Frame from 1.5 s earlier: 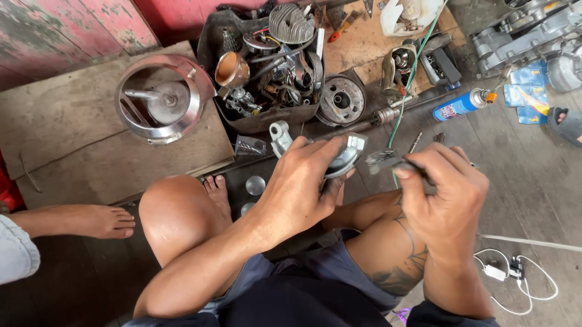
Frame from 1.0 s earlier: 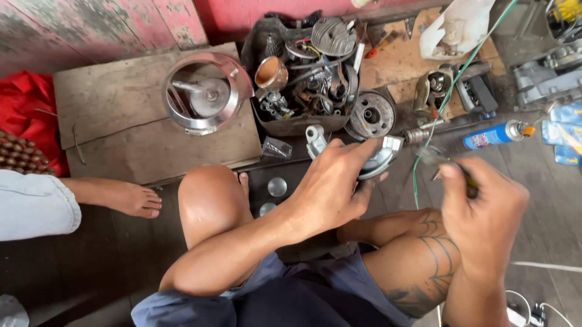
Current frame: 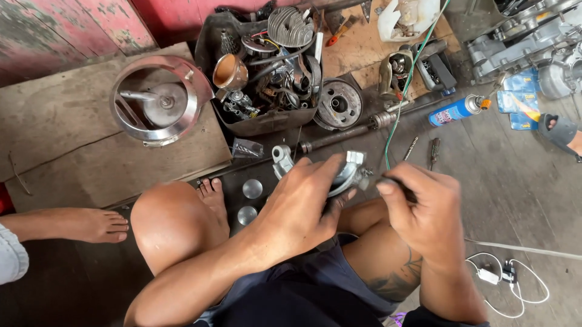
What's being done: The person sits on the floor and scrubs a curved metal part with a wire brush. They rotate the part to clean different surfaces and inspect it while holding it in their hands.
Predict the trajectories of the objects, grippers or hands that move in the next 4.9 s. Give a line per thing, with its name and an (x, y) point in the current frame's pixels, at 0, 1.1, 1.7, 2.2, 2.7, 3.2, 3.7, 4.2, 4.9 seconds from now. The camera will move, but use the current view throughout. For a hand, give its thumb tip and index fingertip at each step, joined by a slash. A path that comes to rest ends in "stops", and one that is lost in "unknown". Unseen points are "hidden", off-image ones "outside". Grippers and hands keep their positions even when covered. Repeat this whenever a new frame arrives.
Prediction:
small wire brush with yellow-black handle: (389, 184) (387, 180) (392, 181) (402, 176) (400, 178) (395, 185) (397, 173) stops
left hand: (343, 195)/(340, 187) (339, 197)/(345, 171) (350, 197)/(348, 177) (355, 198)/(345, 192) (355, 197)/(349, 186) (356, 198)/(338, 196) (353, 196)/(337, 189) (361, 190)/(337, 188) (362, 191)/(342, 188)
right hand: (380, 182)/(389, 194) (380, 177)/(391, 188) (384, 180)/(396, 189) (397, 170)/(403, 182) (393, 173)/(403, 187) (388, 183)/(399, 195) (392, 171)/(400, 185) (392, 172)/(400, 179) (394, 168)/(405, 182)

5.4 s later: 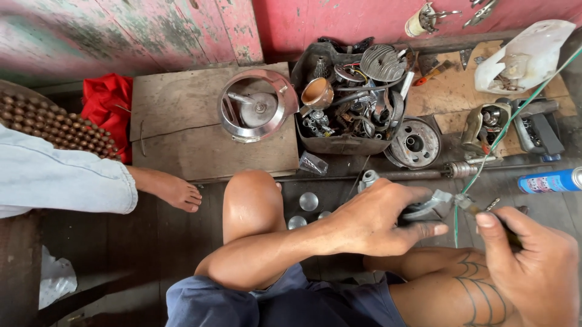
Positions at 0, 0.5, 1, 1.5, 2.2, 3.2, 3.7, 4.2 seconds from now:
curved silver metal brake shoe: (414, 208) (410, 202) (413, 201) (413, 203) (415, 203) (417, 207) (421, 208) (218, 218)
small wire brush with yellow-black handle: (486, 218) (477, 217) (477, 217) (468, 219) (475, 218) (480, 218) (499, 212) (503, 221)
left hand: (444, 229)/(435, 219) (436, 219)/(419, 212) (441, 222)/(420, 216) (443, 223)/(427, 217) (442, 223)/(421, 212) (444, 228)/(426, 213) (446, 228)/(420, 219) (240, 208)/(224, 214)
right hand: (485, 217)/(492, 240) (474, 213)/(478, 234) (474, 211)/(475, 226) (466, 223)/(477, 238) (470, 216)/(471, 236) (474, 214)/(474, 228) (500, 209)/(493, 226) (509, 220)/(497, 236)

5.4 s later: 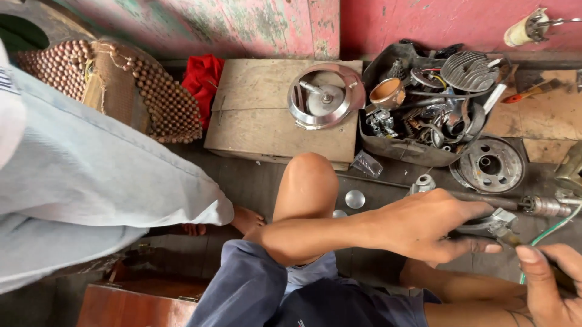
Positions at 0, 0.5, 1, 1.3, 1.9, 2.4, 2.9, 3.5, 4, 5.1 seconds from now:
curved silver metal brake shoe: (471, 225) (452, 216) (453, 225) (454, 221) (453, 221) (458, 215) (464, 211) (463, 217) (464, 210) (460, 209)
small wire brush with yellow-black handle: (529, 254) (537, 244) (526, 251) (520, 256) (512, 255) (533, 246) (515, 247) (541, 245) (509, 245) (521, 246)
left hand: (491, 251)/(481, 228) (474, 246)/(455, 227) (477, 252)/(469, 230) (478, 248)/(461, 230) (480, 245)/(457, 231) (485, 240)/(472, 229) (491, 236)/(478, 229) (492, 244)/(484, 229) (497, 235)/(474, 227) (486, 235)/(463, 227)
right hand: (526, 248)/(521, 264) (533, 240)/(537, 253) (517, 245)/(516, 266) (512, 246)/(517, 260) (508, 252)/(519, 268) (523, 241)/(537, 269) (505, 241)/(517, 262) (535, 240)/(545, 267) (508, 241)/(513, 260) (511, 242)/(524, 258)

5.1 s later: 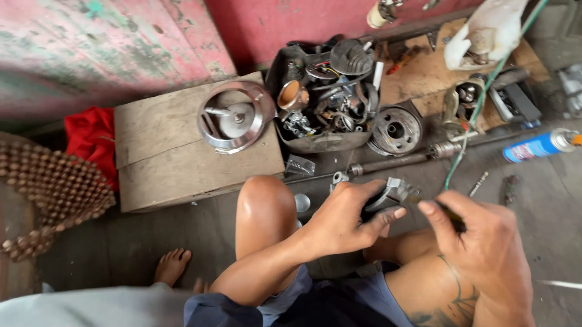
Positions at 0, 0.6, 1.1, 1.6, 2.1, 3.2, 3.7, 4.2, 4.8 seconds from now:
curved silver metal brake shoe: (376, 197) (379, 199) (245, 161) (220, 211) (359, 182) (370, 204) (374, 206) (366, 214) (368, 208)
small wire brush with yellow-black handle: (433, 206) (434, 204) (455, 191) (455, 186) (457, 188) (428, 209) (441, 198) (446, 186) (422, 211)
left hand: (402, 213)/(384, 212) (404, 218)/(385, 210) (263, 152)/(255, 154) (230, 202)/(230, 220) (385, 202)/(372, 190) (393, 227)/(384, 209) (396, 233)/(387, 211) (391, 235)/(371, 234) (391, 225)/(367, 217)
right hand: (425, 207)/(438, 215) (431, 203)/(439, 207) (451, 189)/(450, 200) (456, 187)/(460, 187) (459, 190)/(456, 203) (417, 206)/(428, 221) (432, 194)/(440, 198) (447, 185)/(445, 199) (416, 211)/(430, 217)

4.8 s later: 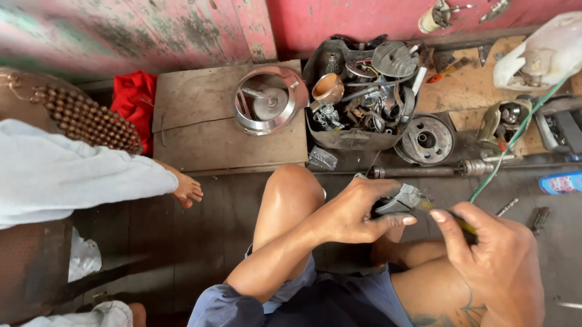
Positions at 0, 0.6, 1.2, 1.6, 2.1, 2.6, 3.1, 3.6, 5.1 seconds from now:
curved silver metal brake shoe: (393, 201) (399, 200) (405, 200) (403, 200) (395, 198) (395, 197) (393, 199) (389, 196) (380, 196)
small wire brush with yellow-black handle: (446, 217) (450, 221) (464, 221) (464, 218) (459, 218) (449, 219) (437, 221) (433, 220) (428, 214)
left hand: (413, 221)/(389, 210) (418, 222)/(415, 207) (423, 225)/(423, 205) (419, 227)/(429, 202) (413, 225)/(403, 207) (411, 224)/(403, 205) (393, 218)/(400, 209) (401, 213)/(390, 204) (386, 211)/(396, 192)
right hand: (440, 215)/(453, 224) (443, 219)/(454, 230) (453, 211)/(460, 223) (451, 210)/(459, 230) (446, 210)/(452, 231) (439, 210)/(444, 218) (434, 217)/(441, 226) (428, 219)/(438, 225) (421, 208)/(435, 220)

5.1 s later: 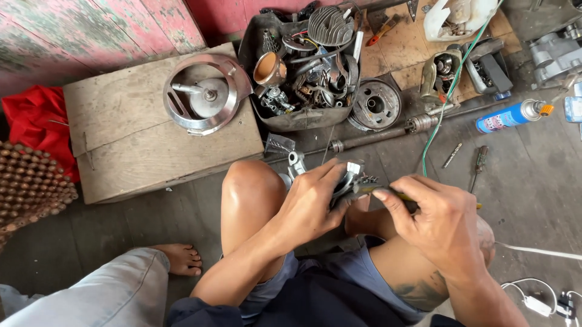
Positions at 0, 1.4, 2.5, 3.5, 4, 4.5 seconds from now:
curved silver metal brake shoe: (338, 183) (328, 178) (340, 180) (338, 182) (314, 178) (302, 185)
small wire brush with yellow-black handle: (387, 193) (407, 183) (406, 186) (392, 190) (410, 188) (376, 199)
left hand: (347, 197)/(352, 176) (353, 193)/(345, 179) (366, 198)/(360, 177) (365, 197)/(355, 177) (350, 209)/(341, 168) (306, 185)/(310, 166)
right hand: (379, 188)/(394, 197) (404, 180)/(419, 195) (402, 184)/(414, 193) (384, 189)/(403, 200) (413, 186)/(413, 202) (378, 199)/(385, 201)

